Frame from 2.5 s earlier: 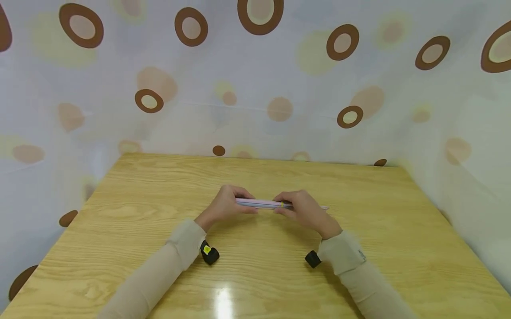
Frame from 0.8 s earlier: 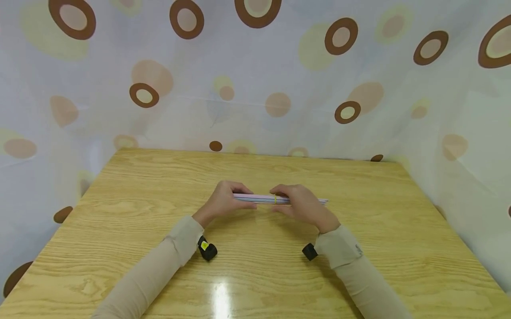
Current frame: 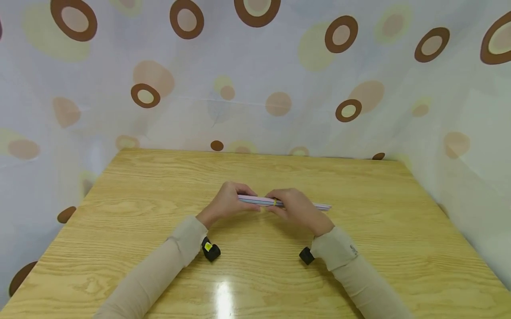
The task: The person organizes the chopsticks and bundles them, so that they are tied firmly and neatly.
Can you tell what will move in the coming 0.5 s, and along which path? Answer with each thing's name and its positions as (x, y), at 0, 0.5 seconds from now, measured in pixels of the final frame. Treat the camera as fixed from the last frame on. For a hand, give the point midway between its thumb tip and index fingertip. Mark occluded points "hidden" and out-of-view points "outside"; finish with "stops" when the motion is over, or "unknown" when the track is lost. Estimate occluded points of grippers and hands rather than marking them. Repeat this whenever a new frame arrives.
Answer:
bundle of pale chopsticks with yellow rubber band: (276, 203) (267, 197)
left hand: (265, 203) (255, 196)
right hand: (271, 203) (292, 201)

